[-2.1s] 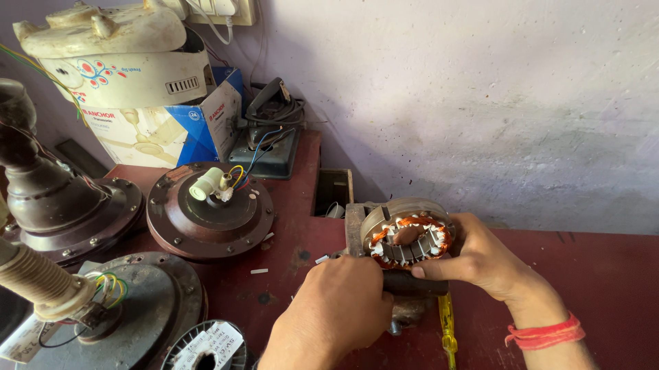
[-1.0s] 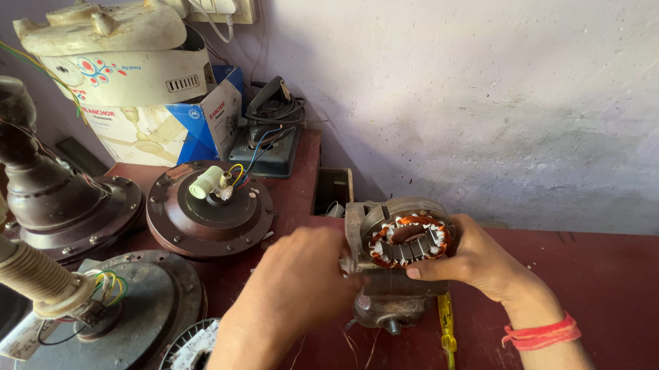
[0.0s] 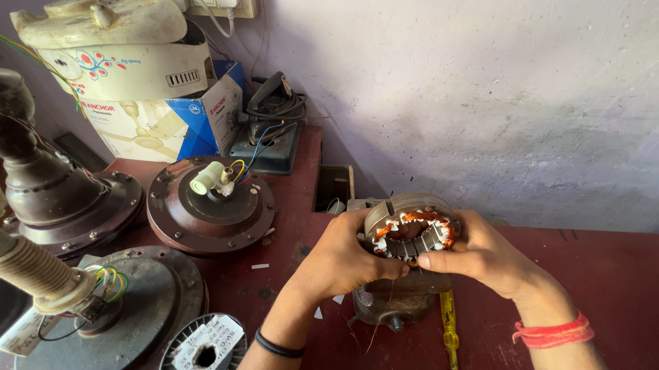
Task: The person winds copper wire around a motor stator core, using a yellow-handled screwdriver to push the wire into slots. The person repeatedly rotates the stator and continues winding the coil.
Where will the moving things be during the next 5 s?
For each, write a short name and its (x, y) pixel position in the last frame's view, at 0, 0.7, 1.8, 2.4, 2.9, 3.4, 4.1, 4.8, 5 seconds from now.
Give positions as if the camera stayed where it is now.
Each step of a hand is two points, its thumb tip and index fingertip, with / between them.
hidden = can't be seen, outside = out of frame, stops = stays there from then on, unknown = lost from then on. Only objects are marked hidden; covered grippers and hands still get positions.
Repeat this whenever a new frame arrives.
yellow-handled screwdriver: (449, 326) (449, 326) (452, 328) (578, 302) (512, 310) (491, 319) (472, 320) (438, 290) (439, 291)
left hand: (405, 275)/(401, 235) (409, 272)/(399, 239) (410, 273)/(409, 239) (407, 272)/(407, 233) (406, 273)/(404, 242) (407, 273)/(404, 242) (406, 273)/(404, 240) (421, 271)/(414, 221) (420, 272)/(413, 237)
right hand: (423, 263)/(400, 228) (425, 260)/(402, 230) (449, 358)/(475, 353) (538, 287)/(578, 287) (482, 302)/(506, 303) (481, 317)/(501, 317) (458, 320)/(470, 313) (440, 307)/(450, 321) (442, 315)/(450, 322)

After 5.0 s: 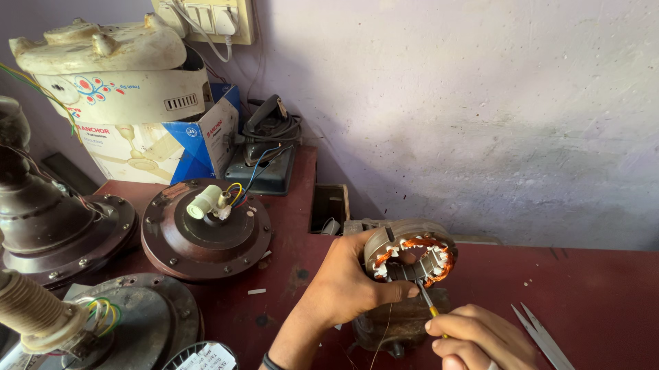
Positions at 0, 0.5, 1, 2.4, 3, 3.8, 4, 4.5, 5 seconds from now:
yellow-handled screwdriver: (437, 317) (437, 318) (439, 318) (434, 309) (436, 320) (459, 321) (464, 328) (448, 324) (455, 332)
left hand: (418, 297)/(410, 261) (419, 301)/(410, 255) (415, 298)/(413, 256) (404, 302)/(409, 265) (407, 303)/(404, 272) (401, 298)/(403, 272) stops
right hand: (440, 339)/(448, 346) (446, 335)/(446, 344) (449, 321)/(439, 329) (470, 305)/(446, 327) (461, 325)/(443, 327) (519, 318)/(484, 339) (517, 318)/(483, 336) (490, 314)/(464, 335) (490, 343)/(468, 340)

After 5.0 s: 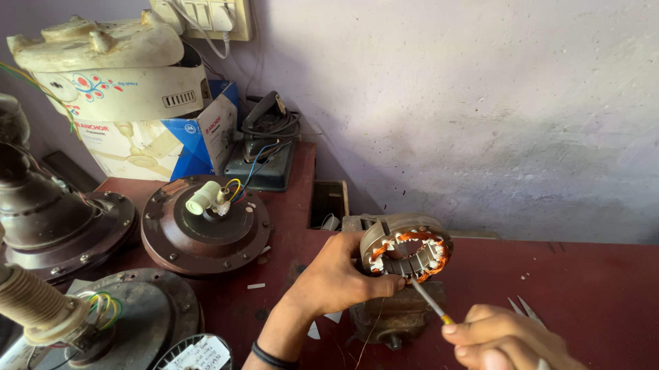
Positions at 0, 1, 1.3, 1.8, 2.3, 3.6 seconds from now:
yellow-handled screwdriver: (450, 323) (469, 319) (476, 323) (481, 312) (578, 298) (452, 333)
left hand: (398, 289)/(399, 262) (395, 287)/(400, 258) (395, 288)/(399, 258) (396, 290)/(399, 259) (400, 295)/(402, 240) (357, 257)/(386, 248)
right hand: (484, 333)/(462, 331) (518, 309)/(490, 328) (516, 302)/(484, 323) (469, 283)/(445, 294) (580, 241)/(565, 245) (401, 284)/(398, 248)

